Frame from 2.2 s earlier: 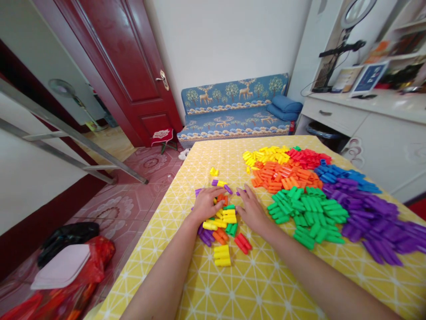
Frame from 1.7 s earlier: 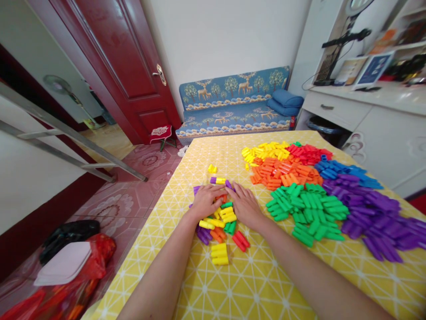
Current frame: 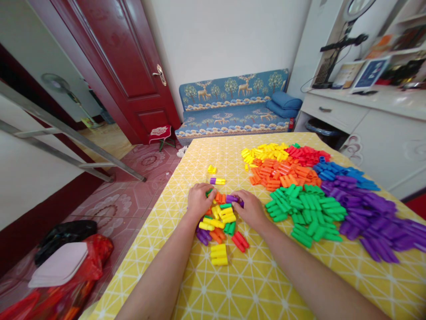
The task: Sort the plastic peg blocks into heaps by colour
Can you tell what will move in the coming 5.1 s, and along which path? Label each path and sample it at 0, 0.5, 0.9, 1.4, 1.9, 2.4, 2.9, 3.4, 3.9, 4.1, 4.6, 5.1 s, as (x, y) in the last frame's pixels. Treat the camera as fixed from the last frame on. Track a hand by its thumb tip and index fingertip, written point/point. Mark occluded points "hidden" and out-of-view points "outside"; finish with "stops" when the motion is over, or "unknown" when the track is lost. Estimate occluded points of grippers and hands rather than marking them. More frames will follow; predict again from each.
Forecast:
purple double peg block: (232, 198) (232, 198) (232, 199) (231, 199) (231, 199) (231, 199) (231, 199) (231, 200) (246, 186) (307, 170) (344, 183) hidden
left hand: (215, 190)/(215, 189) (216, 191)/(219, 192) (216, 191)/(218, 191) (216, 191)/(218, 191) (216, 191)/(218, 191) (216, 191)/(218, 191) (216, 192)/(218, 191) (221, 195)/(222, 192) (222, 196)/(222, 193) (221, 196)/(222, 193) (221, 195)/(222, 192) (217, 191)/(222, 189)
right hand: (235, 203)/(231, 197) (235, 203)/(231, 197) (235, 203)/(231, 197) (235, 203)/(231, 197) (236, 204)/(230, 197) (235, 204)/(230, 198) (236, 204)/(230, 198) (236, 205)/(232, 201) (253, 191)/(248, 184) (310, 173)/(311, 166) (331, 179)/(326, 176) (239, 205)/(236, 203)

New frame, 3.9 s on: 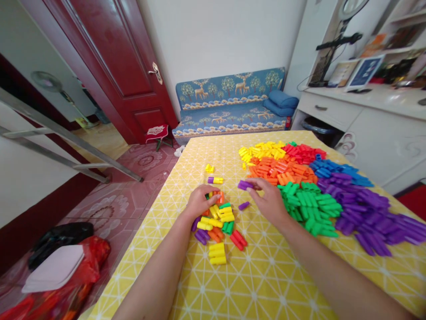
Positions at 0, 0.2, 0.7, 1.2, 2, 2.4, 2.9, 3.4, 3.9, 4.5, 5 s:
purple single peg block: (244, 205) (244, 205) (244, 205) (240, 201) (246, 197) (246, 195) (246, 191) (247, 196) (330, 176) hidden hidden
purple double peg block: (244, 185) (304, 167) (339, 179) hidden hidden hidden hidden hidden hidden hidden hidden
short purple peg block: (210, 180) (210, 180) (210, 180) (210, 180) (223, 182) (231, 190) (231, 189) (236, 195) (311, 171) hidden hidden
yellow double peg block: (218, 180) (218, 180) (218, 180) (218, 180) (232, 182) (244, 192) (231, 183) stops
left hand: (220, 195)/(220, 192) (220, 195)/(220, 192) (219, 194)/(220, 191) (215, 190)/(220, 188) (226, 186)/(230, 179) (234, 197)/(238, 189) (233, 189)/(230, 183) (232, 188)/(233, 185) (229, 193)/(232, 189) (229, 193)/(232, 189) (224, 189)/(231, 188)
right hand: (251, 189)/(246, 182) (307, 171)/(307, 164) (327, 176)/(323, 173) (238, 203)/(234, 201) (238, 197)/(241, 182) (241, 194)/(240, 192) (241, 195)/(247, 181) (241, 198)/(238, 194) (317, 175)/(317, 169) (336, 175)/(337, 170) (238, 199)/(236, 187)

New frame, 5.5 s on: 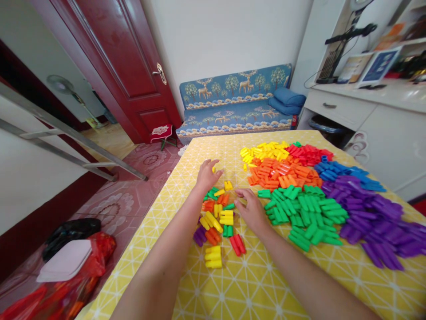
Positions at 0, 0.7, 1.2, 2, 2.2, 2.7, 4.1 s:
yellow double peg block: (228, 186) (233, 193) (237, 198) (241, 182) hidden hidden hidden
small yellow peg block: (214, 170) (231, 192) (234, 190) (225, 182) (227, 182) (234, 190) (233, 189)
left hand: (222, 171)/(219, 162) (229, 201)/(237, 189) (234, 197)/(235, 195) (228, 186)/(225, 191) (229, 188)/(228, 190) (234, 195)/(235, 195) (232, 195)/(233, 197)
right hand: (238, 201)/(235, 192) (240, 203)/(236, 186) (238, 201)/(237, 191) (245, 177)/(244, 179) (251, 165)/(251, 162) (232, 194)/(234, 193) (232, 195)/(233, 192)

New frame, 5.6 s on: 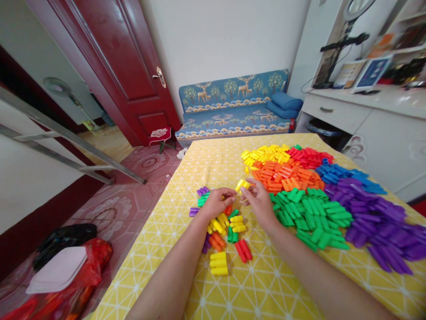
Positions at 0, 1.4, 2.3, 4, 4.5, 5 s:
orange peg block: (228, 210) (230, 199) (238, 198) hidden hidden hidden
left hand: (235, 199)/(237, 194) (224, 199)/(234, 191) (236, 201)/(235, 199) unknown
right hand: (242, 187)/(245, 180) (237, 207)/(234, 199) (239, 201)/(238, 197) (215, 199)/(220, 195) (216, 200)/(221, 195) (218, 197)/(227, 201)

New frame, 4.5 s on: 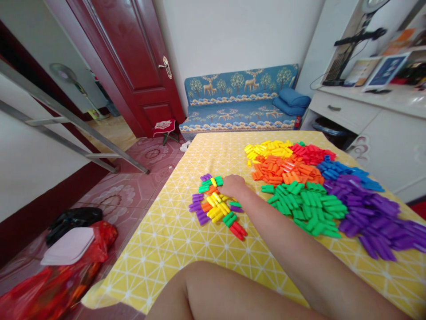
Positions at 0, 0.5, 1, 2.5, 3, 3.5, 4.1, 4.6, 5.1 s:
bunch of mixed-colour peg blocks: (212, 204) (212, 204) (218, 195) (226, 201) stops
yellow peg block: hidden hidden (231, 188) (247, 175) stops
yellow peg block: hidden hidden hidden (235, 191) (235, 190) (235, 190) (235, 188) (231, 182) (230, 194)
right hand: (218, 189)/(223, 186) (221, 186)/(228, 191) (226, 188)/(225, 178) (233, 192)/(228, 184) (233, 191)/(229, 187) (232, 192)/(228, 185) (231, 190)/(228, 184) (232, 186)/(231, 180) (232, 185)/(229, 180)

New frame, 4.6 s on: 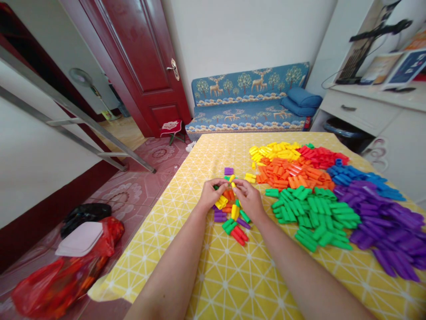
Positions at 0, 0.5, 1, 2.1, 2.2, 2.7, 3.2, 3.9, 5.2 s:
yellow peg block: (234, 185) (232, 197) (232, 197) hidden hidden hidden hidden hidden hidden
right hand: (235, 189)/(233, 182) (234, 187)/(231, 182) (248, 186)/(245, 170) (232, 189)/(233, 185) (232, 189)/(233, 186) (236, 188)/(233, 188) (237, 184)/(237, 180) (231, 188)/(232, 182) (228, 192)/(233, 177)

